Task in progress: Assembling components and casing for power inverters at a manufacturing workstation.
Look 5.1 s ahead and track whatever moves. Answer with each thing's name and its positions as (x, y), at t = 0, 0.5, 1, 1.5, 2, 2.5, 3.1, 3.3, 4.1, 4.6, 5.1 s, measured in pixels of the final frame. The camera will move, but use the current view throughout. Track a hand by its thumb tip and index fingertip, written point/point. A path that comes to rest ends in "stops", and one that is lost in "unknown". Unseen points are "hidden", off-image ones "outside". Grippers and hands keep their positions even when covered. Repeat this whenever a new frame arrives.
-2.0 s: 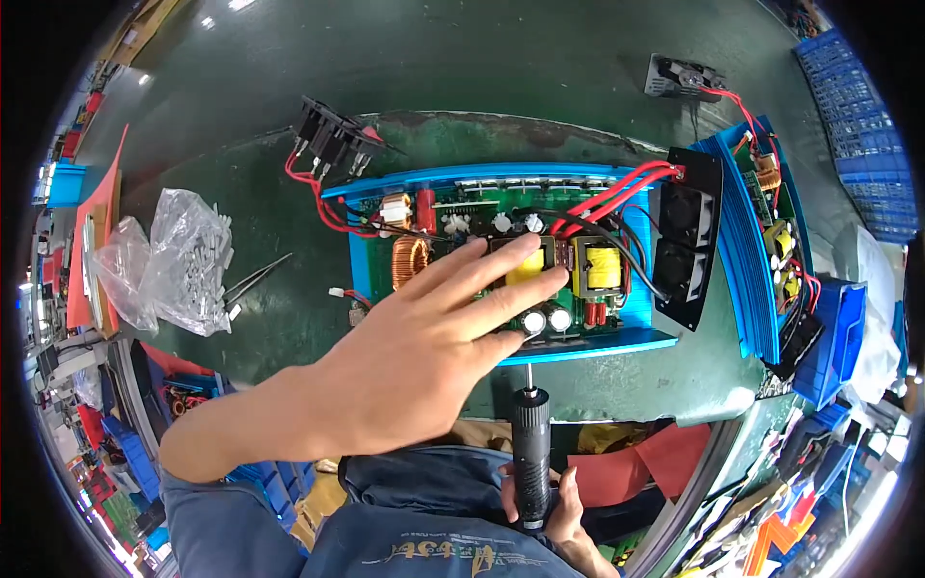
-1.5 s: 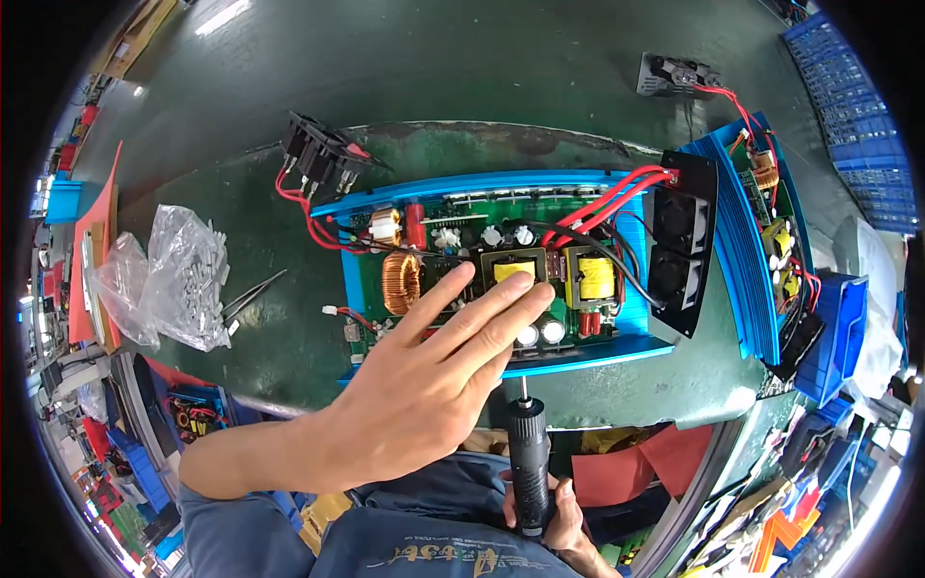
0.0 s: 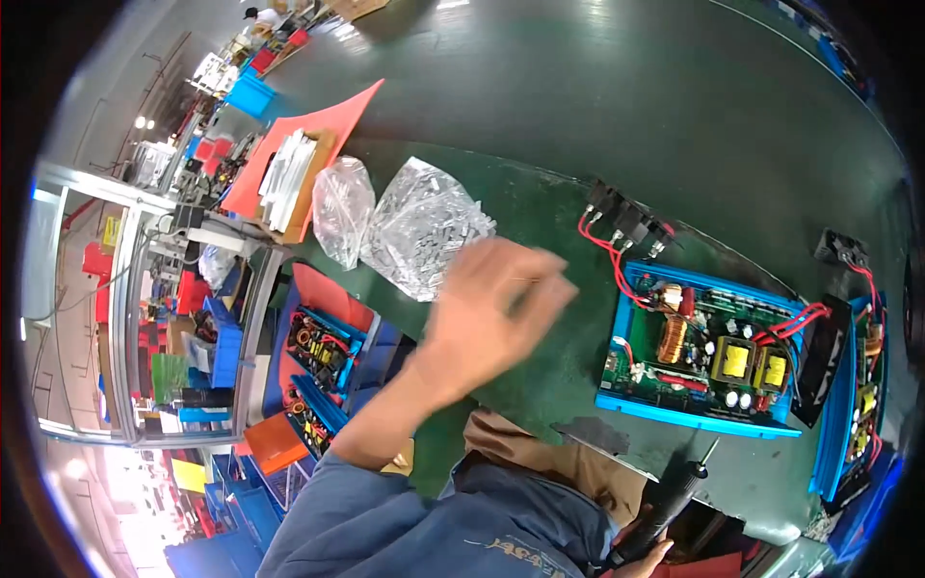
black electric screwdriver: (665, 509) (663, 506) (642, 504) (614, 481) (611, 478) (614, 477) (620, 504) (622, 508) (618, 507) (620, 508) (629, 513)
small metal clamp strip: hidden hidden (566, 300) (662, 372) (669, 384) (674, 380) (677, 396) (681, 396) hidden hidden hidden
left hand: (553, 298)/(543, 276) (432, 251)/(430, 246) (551, 294)/(565, 280) (654, 374)/(658, 359) (659, 372)/(670, 366) (655, 370)/(668, 369) (656, 397)/(662, 386) (661, 398)/(664, 386) (632, 413)/(664, 401) (641, 428)/(659, 407) (661, 418)/(686, 392)
right hand: (668, 542)/(652, 513) (670, 537)/(647, 505) (649, 542)/(619, 506) (615, 524)/(612, 496) (616, 520)/(609, 493) (634, 520)/(598, 496) (645, 518)/(579, 518) (647, 521)/(584, 517) (652, 526)/(574, 512) (653, 530)/(580, 513) (651, 525)/(583, 520)

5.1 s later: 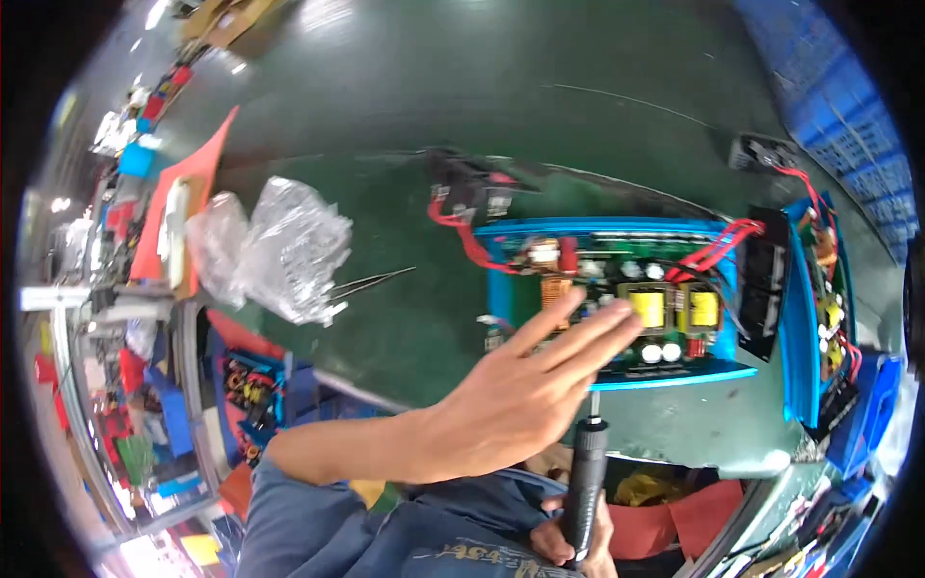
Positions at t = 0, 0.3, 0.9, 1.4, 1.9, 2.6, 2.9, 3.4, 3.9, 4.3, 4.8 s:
blue inverter chassis with circuit board: (619, 303) (613, 302) (613, 302) (613, 302) (613, 302) (613, 302) (618, 323) (632, 322) (630, 320) (618, 311) (618, 288)
black electric screwdriver: (585, 484) (601, 483) (565, 463) (561, 458) (540, 455) (531, 457) (531, 456) (527, 457) (545, 478) (547, 480) (525, 484)
small metal clamp strip: hidden hidden hidden hidden (494, 350) (552, 355) (549, 354) (544, 345) (558, 364) hidden hidden
left hand: (577, 392)/(600, 356) (496, 338)/(496, 307) (296, 256)/(296, 254) (320, 291)/(339, 277) (473, 351)/(481, 334) (530, 357)/(535, 343) (525, 348)/(532, 339) (518, 342)/(526, 335) (534, 371)/(538, 360) (508, 385)/(530, 370) (511, 397)/(519, 371)
right hand: (614, 492)/(537, 501) (623, 504)/(591, 485) (583, 495)/(561, 472) (580, 495)/(551, 478) (564, 500)/(542, 475) (553, 496)/(538, 464) (555, 497)/(537, 466) (564, 490)/(518, 474) (584, 490)/(504, 490) (588, 493)/(506, 493) (554, 505)/(510, 499)

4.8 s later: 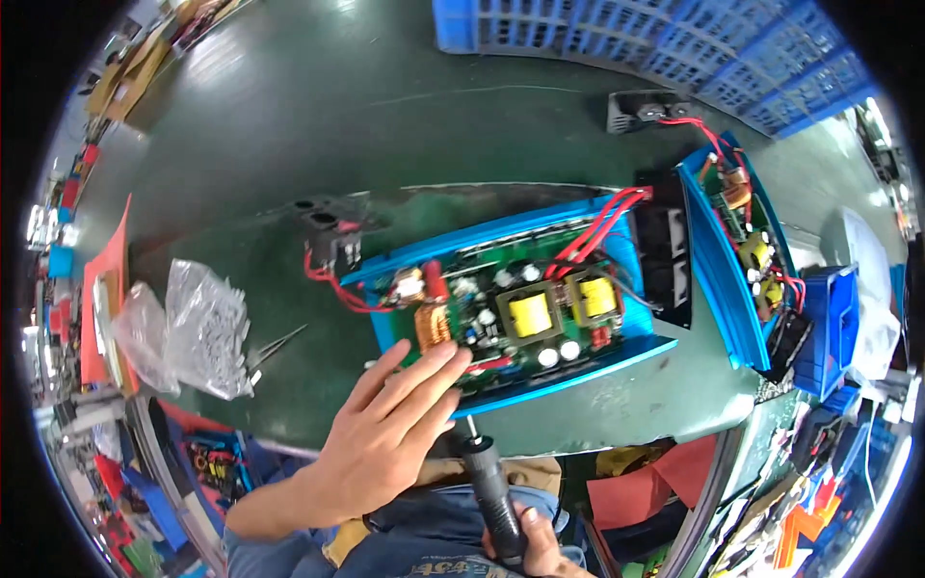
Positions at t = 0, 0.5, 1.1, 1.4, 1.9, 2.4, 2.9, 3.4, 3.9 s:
blue inverter chassis with circuit board: (513, 306) (513, 305) (494, 313) (426, 278) (205, 125) (131, 170) stops
blue inverter chassis with circuit board: (741, 257) (741, 257) (741, 257) (741, 257) (741, 257) (741, 257) (741, 257) (701, 238) (534, 329)
black electric screwdriver: (491, 494) (501, 489) (571, 483) (573, 465) (582, 451) (588, 438) (514, 487) (570, 485) (714, 441)
black dual-fan end panel: (665, 249) (665, 249) (665, 249) (616, 281) (273, 58) (203, 73) hidden hidden hidden
black dual-fan end panel: (786, 344) (786, 344) (786, 344) (786, 344) (786, 344) (786, 344) (786, 344) (774, 358) (493, 505)
left hand: (441, 429)/(442, 402) (442, 417)/(447, 391) (516, 369)/(519, 347) (405, 283)/(404, 260) (204, 149)/(196, 132) (430, 165)/(413, 159) (664, 266)/(619, 291) (721, 265)/(691, 303) (491, 325)/(456, 330)
right hand: (525, 508)/(483, 511) (535, 501)/(474, 511) (590, 511)/(556, 502) (597, 503)/(566, 488) (594, 505)/(587, 469) (605, 482)/(584, 461) (540, 517)/(520, 482) (588, 523)/(568, 485) (709, 476)/(692, 444)

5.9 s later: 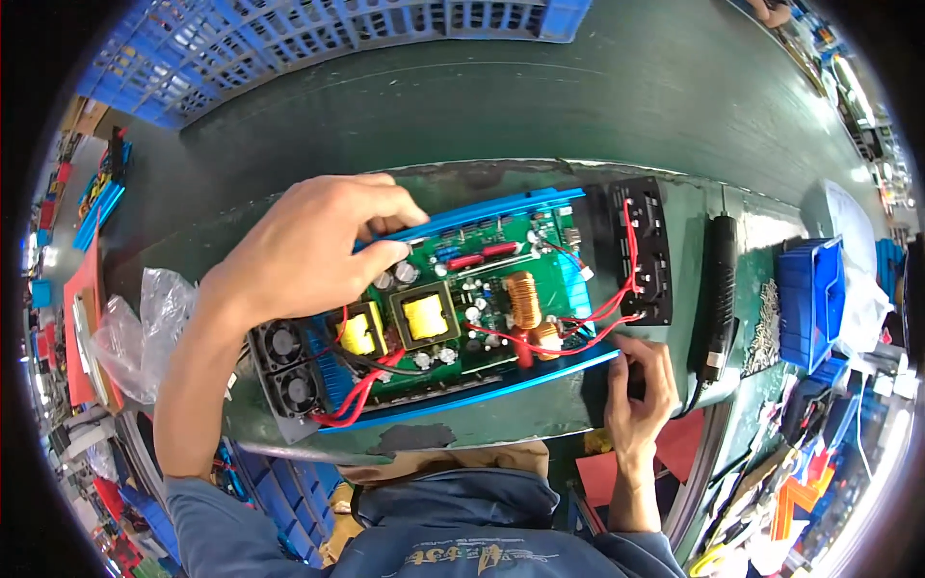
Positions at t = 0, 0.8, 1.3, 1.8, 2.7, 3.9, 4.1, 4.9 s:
blue inverter chassis with circuit board: (455, 311) (417, 319) (449, 309) (460, 304) (456, 305) (422, 309) stops
metal tweezers: (227, 344) (227, 344) hidden hidden hidden (255, 336) (252, 384) (258, 370)
black dual-fan end panel: (286, 373) (271, 353) (274, 359) (265, 358) (268, 357) (258, 368) stops
left hand: (390, 252)/(411, 228) (292, 378)/(291, 348) (293, 400)/(300, 347) (242, 408)/(260, 356) (243, 421)/(251, 357) (242, 366)/(226, 364) (240, 387)/(231, 380) (244, 387)/(247, 385)
right hand: (615, 358)/(617, 342) (608, 357)/(612, 337) (597, 361)/(605, 338) (582, 366)/(592, 340) (573, 384)/(603, 347) (300, 398)/(264, 382) (194, 357)/(181, 349) (216, 319)/(201, 318)

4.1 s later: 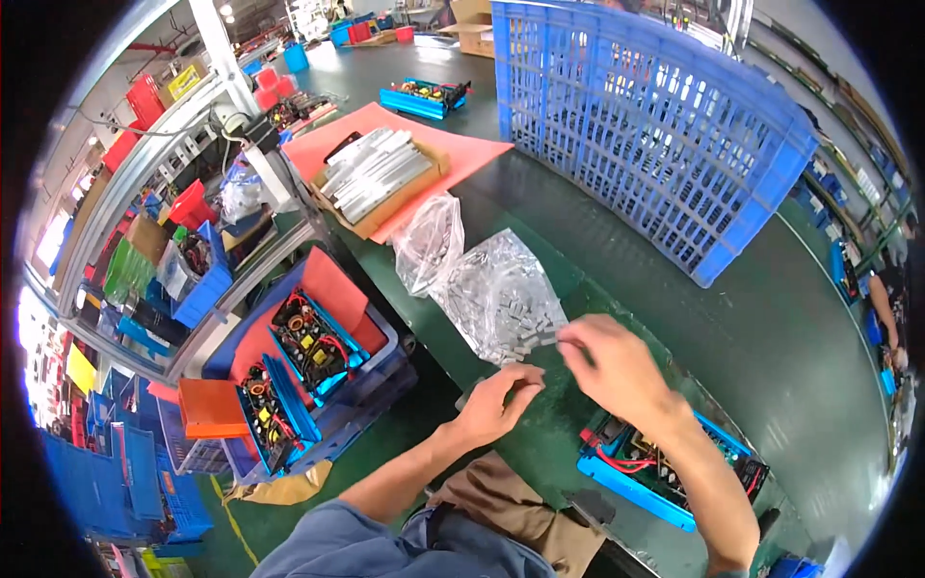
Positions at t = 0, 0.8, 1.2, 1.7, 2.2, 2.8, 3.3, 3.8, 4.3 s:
black electric screwdriver: (763, 527) (763, 527) (763, 527) (763, 527) (763, 527) (701, 571) (595, 574) stops
metal tweezers: (506, 387) (521, 388) (524, 367) (650, 481) (658, 494) (654, 488) (668, 497) (673, 491) (669, 486)
small metal clamp strip: hidden hidden (584, 394) (652, 515) (663, 516) (670, 491) (678, 499) (677, 494) (669, 499)
left hand: (530, 390)/(529, 380) (534, 393)/(532, 393) (523, 372)/(534, 368) (631, 488)/(641, 475) (642, 499)/(647, 491) (634, 478)/(644, 476) (644, 486)/(658, 482) (645, 485)/(659, 481) (640, 495)/(659, 486)
right hand: (567, 355)/(566, 340) (544, 335)/(534, 320) (591, 419)/(590, 407) (654, 523)/(662, 513) (675, 537)/(687, 525) outside outside outside outside

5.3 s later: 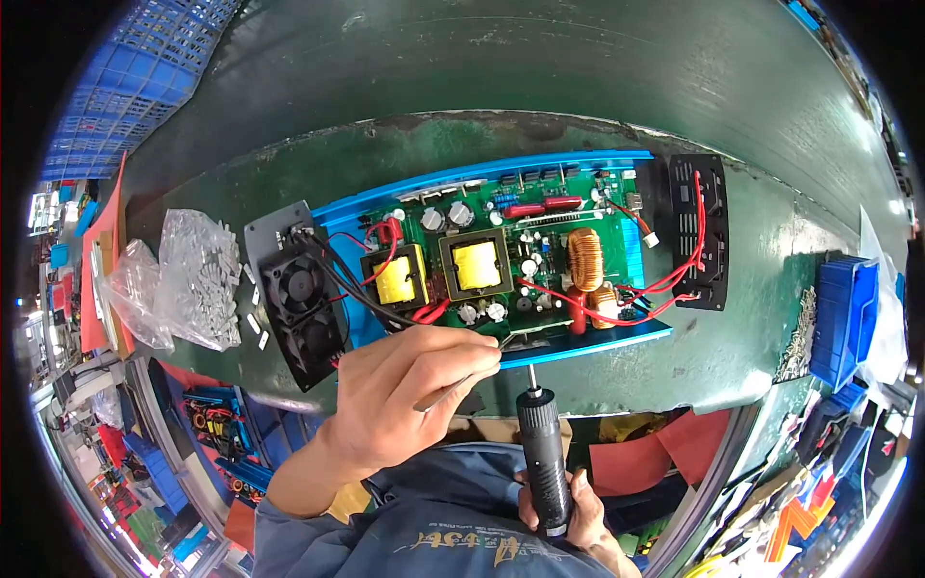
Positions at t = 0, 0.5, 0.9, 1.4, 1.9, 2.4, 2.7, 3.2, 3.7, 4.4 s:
blue inverter chassis with circuit board: (499, 263) (499, 263) (499, 263) (441, 257) (422, 268) (475, 276) (498, 274) (494, 264) (496, 264) (488, 261)
black electric screwdriver: (543, 458) (542, 458) (539, 457) (527, 453) (516, 451) (530, 456) (542, 456) (545, 461) (541, 460) (615, 440)
metal tweezers: (470, 376) (471, 374) hidden hidden hidden hidden hidden hidden (508, 414) hidden
black dual-fan end panel: (299, 301) (299, 301) (299, 301) (264, 291) (254, 316) (279, 308) (298, 281) stops
left hand: (486, 369)/(485, 351) (483, 369)/(484, 358) (353, 413)/(388, 371) (253, 329)/(239, 314) (220, 356)/(252, 306) (289, 357)/(270, 301) (318, 326)/(311, 294) (465, 395)/(466, 349) (480, 389)/(492, 351) (235, 320)/(235, 307)
right hand: (589, 470)/(508, 475) (574, 487)/(505, 473) (543, 496)/(504, 473) (523, 491)/(498, 483) (515, 497)/(497, 493) (531, 498)/(505, 486) (545, 500)/(513, 477) (577, 493)/(506, 494) (579, 470)/(497, 479) (635, 458)/(587, 441)

